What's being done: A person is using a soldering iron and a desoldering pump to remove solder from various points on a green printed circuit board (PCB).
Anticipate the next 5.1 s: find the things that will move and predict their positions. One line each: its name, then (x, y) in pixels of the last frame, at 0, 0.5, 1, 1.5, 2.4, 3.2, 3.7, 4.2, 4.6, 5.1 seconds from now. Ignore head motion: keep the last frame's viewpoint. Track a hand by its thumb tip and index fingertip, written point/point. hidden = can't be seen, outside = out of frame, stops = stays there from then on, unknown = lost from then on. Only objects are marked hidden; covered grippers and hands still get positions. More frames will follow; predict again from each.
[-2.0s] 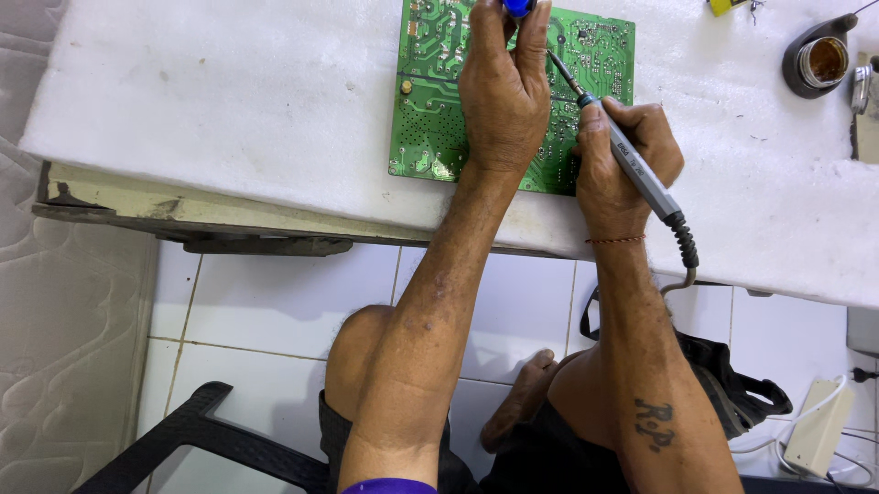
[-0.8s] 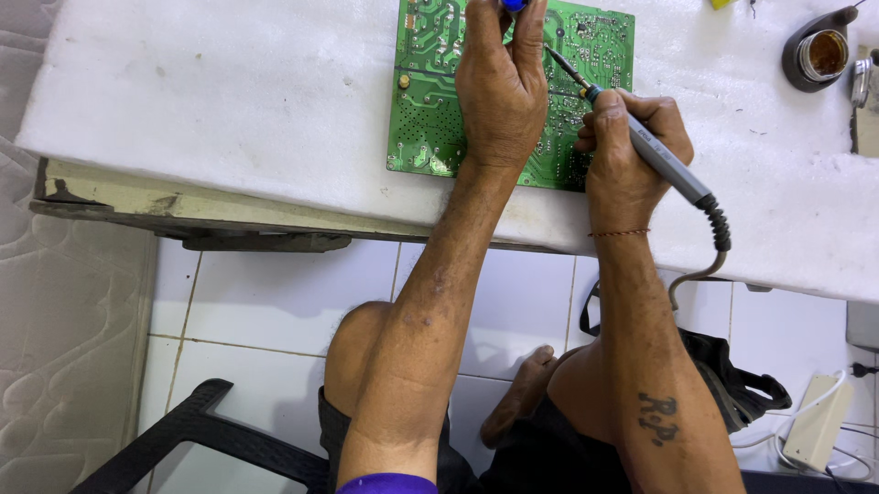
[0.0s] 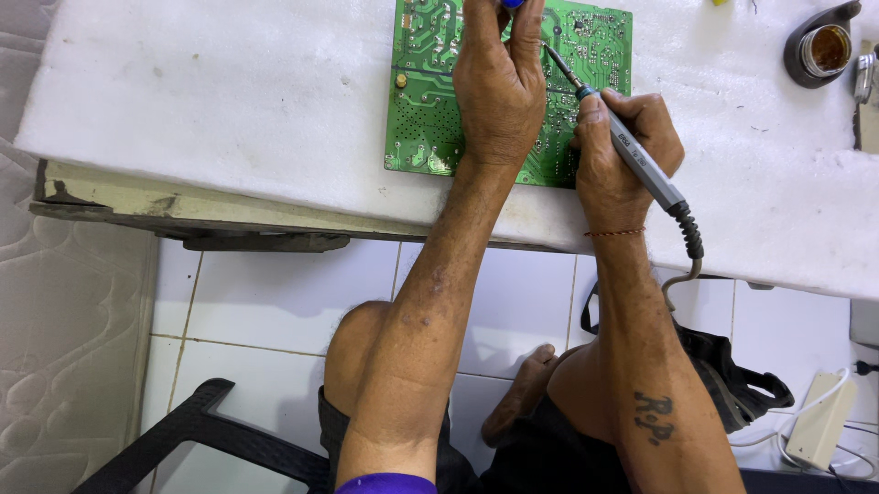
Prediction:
grey soldering iron: (630, 148) (630, 145) (627, 147) (636, 140) (594, 158) (634, 142) (630, 150) stops
right hand: (593, 99)/(598, 111) (594, 99)/(601, 106) (588, 99)/(596, 108) (598, 94)/(604, 102) (560, 117)/(575, 109) (584, 112)/(594, 88) (585, 117)/(594, 93) (588, 116)/(597, 92) (592, 114)/(603, 89) (582, 112)/(596, 88)

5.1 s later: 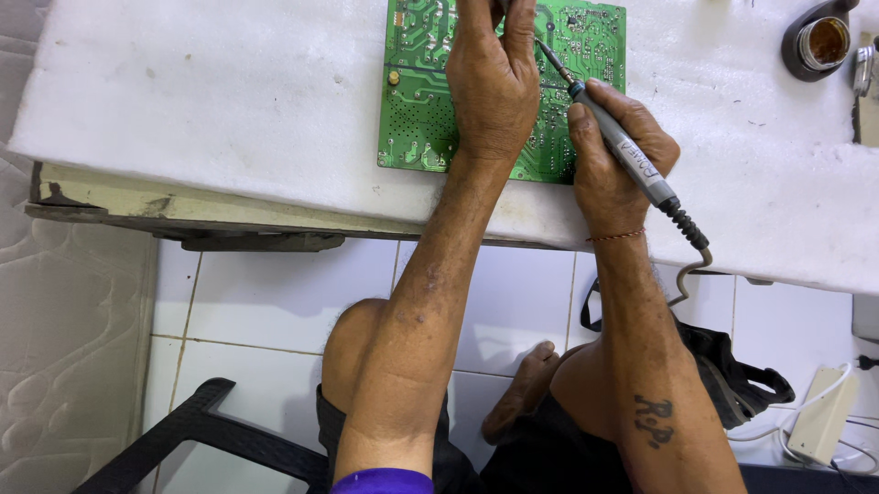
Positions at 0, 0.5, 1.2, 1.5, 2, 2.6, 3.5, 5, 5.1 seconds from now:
blue and silver desoldering pump: (500, 5) (523, 2) (512, 1) (510, 3) (510, 2) (509, 3) (510, 2) outside outside
left hand: outside (548, 4)/outside (538, 2)/outside (535, 4)/outside (536, 2)/outside (535, 3)/outside (537, 2)/outside outside/(488, 3) outside/(460, 18)
right hand: (575, 108)/(588, 84) (588, 101)/(594, 95) (586, 106)/(597, 95) (584, 106)/(593, 96) stops

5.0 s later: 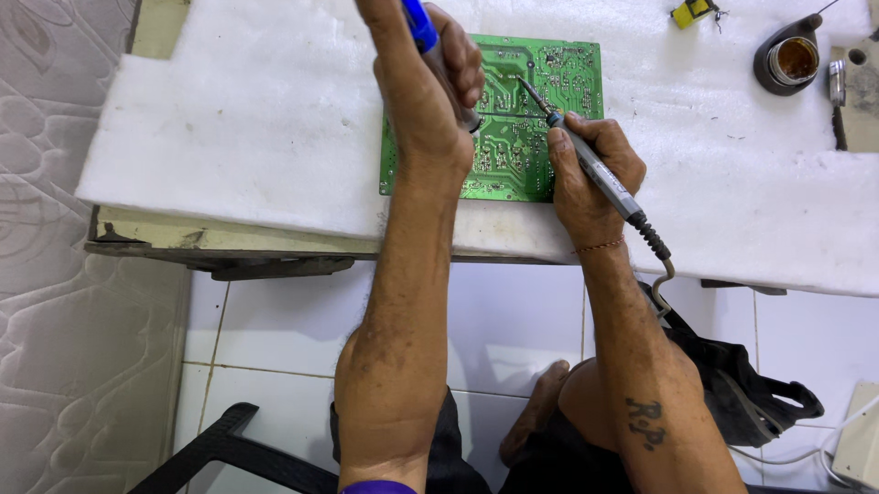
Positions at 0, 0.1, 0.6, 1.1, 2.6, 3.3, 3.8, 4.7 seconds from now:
grey soldering iron: (593, 165) (595, 167) (594, 167) (592, 168) (605, 159) (610, 163) (628, 163) (604, 158)
blue and silver desoldering pump: (431, 52) (413, 58) (427, 62) (478, 33) (472, 32) (481, 32) (490, 31) (459, 35)
left hand: outside/(451, 58) outside/(429, 71) outside/(442, 79) outside/(460, 6) (493, 26)/(486, 23) (504, 26)/(491, 14) (513, 31)/(506, 26) (477, 21)/(471, 20)
right hand: (558, 129)/(565, 125) (557, 129)/(566, 128) (558, 131)/(565, 130) (556, 132)/(566, 130) (566, 126)/(569, 121) (569, 127)/(574, 126) (590, 121)/(591, 123) (562, 122)/(571, 111)

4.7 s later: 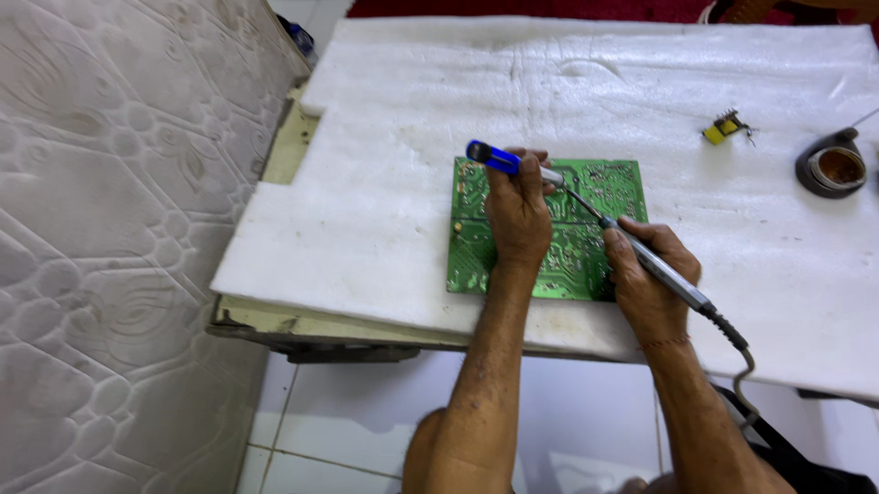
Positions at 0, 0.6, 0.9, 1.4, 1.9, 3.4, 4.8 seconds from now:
blue and silver desoldering pump: (516, 166) (520, 166) (526, 165) (525, 164) (524, 165) (527, 164) (489, 152)
left hand: (531, 157)/(526, 154) (536, 161)/(533, 155) (543, 163)/(536, 153) (543, 162)/(536, 152) (543, 163)/(536, 155) (547, 159)/(537, 155) (500, 146)/(506, 134)

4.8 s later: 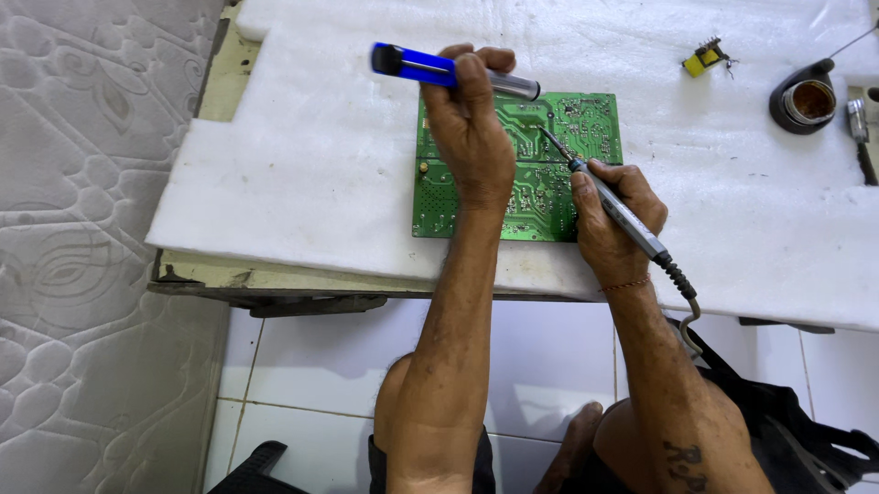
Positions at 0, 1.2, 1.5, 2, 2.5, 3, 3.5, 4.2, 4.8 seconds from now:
blue and silver desoldering pump: (456, 74) (479, 76) (489, 83) (495, 87) stops
left hand: (468, 65)/(475, 52) (498, 72)/(482, 51) (504, 75)/(493, 59) (514, 81)/(502, 63) stops

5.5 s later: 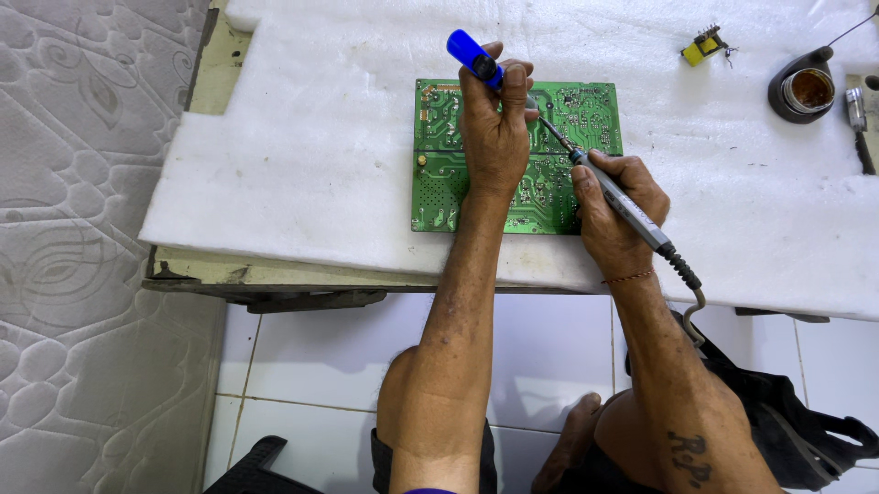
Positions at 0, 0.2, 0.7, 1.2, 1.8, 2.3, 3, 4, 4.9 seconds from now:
grey soldering iron: (619, 200) (620, 200) (618, 201) (617, 202) (616, 198) (615, 202) (637, 201) (621, 194) (620, 201)
blue and silver desoldering pump: (497, 78) (496, 77) (497, 76) (499, 78) (497, 77) (499, 78) (514, 76) (419, 100) (417, 117)
left hand: (515, 74)/(502, 51) (515, 72)/(502, 51) (516, 73)/(501, 50) (517, 72)/(502, 51) (515, 74)/(502, 51) (517, 72)/(502, 51) (538, 74)/(524, 48) (425, 90)/(421, 71) (421, 109)/(417, 92)
right hand: (582, 167)/(592, 159) (582, 167)/(592, 159) (581, 167)/(591, 159) (581, 168)/(590, 161) (579, 166)/(590, 157) (579, 168)/(588, 161) (603, 161)/(609, 158) (582, 162)/(592, 156) (581, 166)/(588, 162)

